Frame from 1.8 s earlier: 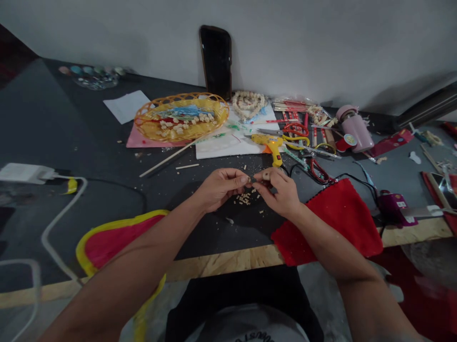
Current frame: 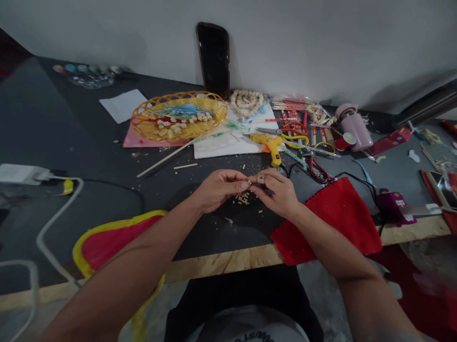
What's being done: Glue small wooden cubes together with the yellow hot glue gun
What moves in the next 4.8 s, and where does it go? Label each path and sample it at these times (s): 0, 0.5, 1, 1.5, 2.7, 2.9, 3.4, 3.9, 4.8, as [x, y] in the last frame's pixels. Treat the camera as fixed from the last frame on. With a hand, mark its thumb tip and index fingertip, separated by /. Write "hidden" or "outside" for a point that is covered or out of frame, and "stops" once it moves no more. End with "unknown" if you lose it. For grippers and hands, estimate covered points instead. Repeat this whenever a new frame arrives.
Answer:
yellow hot glue gun: [269, 142] [269, 142] [269, 142] [270, 142] [273, 163] [272, 164] [271, 166] [272, 137] [268, 138]
cluster of glued wooden cubes: [249, 181] [249, 182] [247, 182] [236, 165] [230, 160] [231, 160] [231, 160] [231, 160] [246, 172]
left hand: [252, 186]/[249, 184] [250, 185]/[248, 186] [248, 180]/[247, 181] [237, 165]/[236, 170] [232, 161]/[230, 166] [232, 161]/[230, 165] [233, 161]/[230, 165] [232, 158]/[233, 162] [246, 173]/[245, 176]
right hand: [252, 187]/[250, 183] [252, 187]/[250, 186] [263, 179]/[262, 172] [270, 155]/[279, 149] [278, 182]/[270, 186] [278, 182]/[272, 186] [275, 183]/[269, 188] [276, 136]/[276, 150] [259, 187]/[257, 189]

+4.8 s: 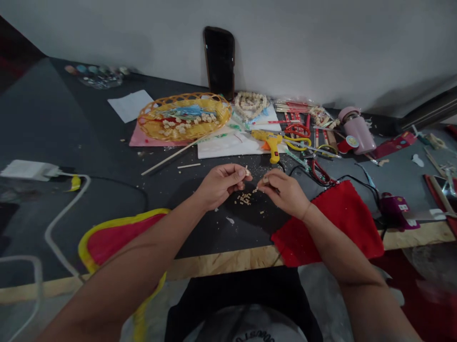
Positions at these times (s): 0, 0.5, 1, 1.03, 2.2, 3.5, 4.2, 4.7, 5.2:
yellow hot glue gun: [271, 140] [271, 140] [271, 140] [271, 140] [271, 140] [269, 139] [295, 144] [284, 167] [282, 169]
cluster of glued wooden cubes: [248, 173] [253, 182] [253, 186] [253, 186] [254, 191] [242, 172] [237, 165] stops
left hand: [248, 173]/[247, 176] [256, 181]/[254, 185] [255, 185]/[251, 190] [256, 186]/[251, 192] [256, 192]/[251, 196] [243, 174]/[242, 174] [239, 167]/[238, 169] [238, 165]/[236, 168] [241, 168]/[237, 171]
right hand: [260, 187]/[258, 190] [259, 186]/[259, 188] [257, 193]/[255, 183] [257, 194]/[254, 184] [256, 196]/[251, 190] [273, 154]/[278, 148] [288, 163]/[289, 155] [292, 173]/[281, 175] [290, 173]/[280, 175]

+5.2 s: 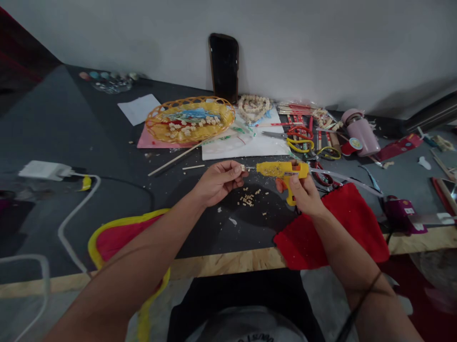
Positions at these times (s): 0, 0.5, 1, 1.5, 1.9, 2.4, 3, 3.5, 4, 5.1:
yellow hot glue gun: [285, 171] [284, 172] [283, 172] [286, 168] [277, 139] [274, 141] stops
cluster of glued wooden cubes: [242, 168] [243, 169] [243, 168] [237, 162] [237, 162] [240, 164] [250, 176] [252, 183] [253, 186] [249, 176]
left hand: [244, 170]/[240, 173] [245, 170]/[241, 172] [244, 170]/[241, 172] [239, 163]/[237, 166] [239, 163]/[237, 166] [242, 165]/[239, 169] [251, 178]/[249, 179] [254, 185]/[252, 185] [254, 187]/[251, 187] [254, 180]/[250, 176]
right hand: [293, 175]/[283, 176] [291, 177]/[281, 176] [290, 178]/[281, 173] [293, 170]/[283, 171] [274, 138]/[278, 141] [272, 191]/[267, 188] [258, 181]/[257, 183] [257, 184]/[256, 188] [258, 188]/[258, 191] [250, 190]/[256, 179]

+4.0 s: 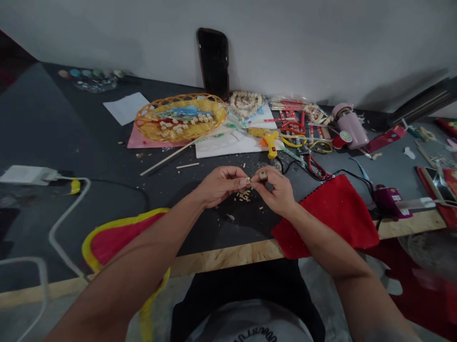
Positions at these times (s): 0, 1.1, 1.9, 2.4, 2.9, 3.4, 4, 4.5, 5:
yellow hot glue gun: [268, 137] [268, 137] [268, 137] [272, 139] [285, 161] [278, 165] [278, 166] [278, 162] [269, 137]
cluster of glued wooden cubes: [248, 181] [245, 171] [237, 161] [238, 163] [236, 161] [237, 163] [237, 162] [231, 156] [231, 156]
left hand: [250, 181]/[247, 182] [250, 175]/[245, 171] [238, 162]/[236, 165] [239, 166]/[239, 166] [236, 163]/[236, 165] [238, 163]/[236, 165] [237, 163]/[236, 166] [233, 156]/[230, 161] [232, 156]/[230, 159]
right hand: [254, 182]/[254, 185] [246, 184]/[252, 174] [287, 154]/[289, 151] [274, 145]/[277, 149] [286, 174]/[275, 172] [280, 180]/[271, 182] [278, 180]/[271, 183] [282, 172]/[274, 172] [273, 140]/[276, 139]

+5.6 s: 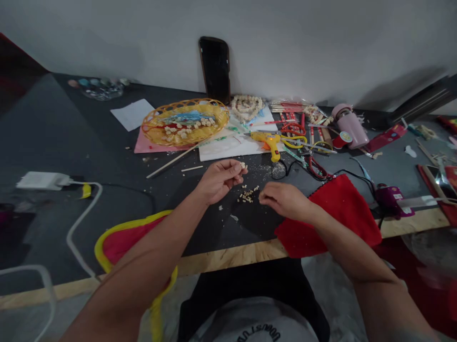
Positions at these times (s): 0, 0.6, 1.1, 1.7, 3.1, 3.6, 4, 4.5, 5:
cluster of glued wooden cubes: [243, 166] [251, 177] [251, 179] [252, 183] [254, 182] stops
left hand: [244, 168]/[242, 169] [251, 179]/[250, 180] [252, 181]/[250, 181] [253, 185]/[250, 187] [254, 183]/[255, 185] [254, 182]/[251, 187] [255, 185]/[253, 186] [255, 183]/[252, 186] [252, 176]/[253, 183]
right hand: [262, 199]/[262, 203] [256, 179]/[256, 181] [258, 180]/[258, 183] [255, 189]/[252, 178] [256, 188]/[255, 184] [254, 189]/[252, 181] [255, 187]/[253, 183] [251, 192]/[249, 181] [258, 182]/[255, 181]

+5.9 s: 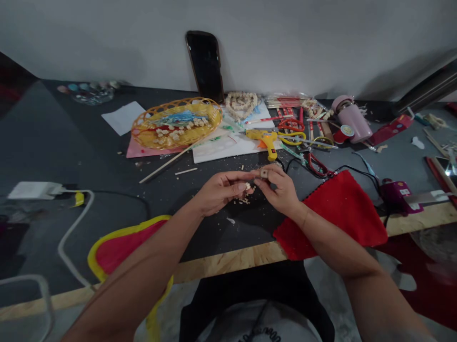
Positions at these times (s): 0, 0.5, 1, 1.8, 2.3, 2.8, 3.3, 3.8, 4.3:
left hand: [249, 187]/[254, 176] [247, 188]/[254, 179] [245, 183]/[248, 177] [250, 187]/[250, 184] [252, 188]/[247, 190] [250, 189]/[251, 189] [248, 187]/[248, 186] [250, 189]/[248, 191] [252, 190]/[251, 186]
right hand: [258, 180]/[254, 180] [262, 178]/[260, 182] [274, 170]/[273, 183] [253, 189]/[252, 187] [251, 189]/[250, 186] [253, 189]/[252, 190] [271, 172]/[273, 189] [253, 192]/[251, 188] [253, 190]/[259, 193]

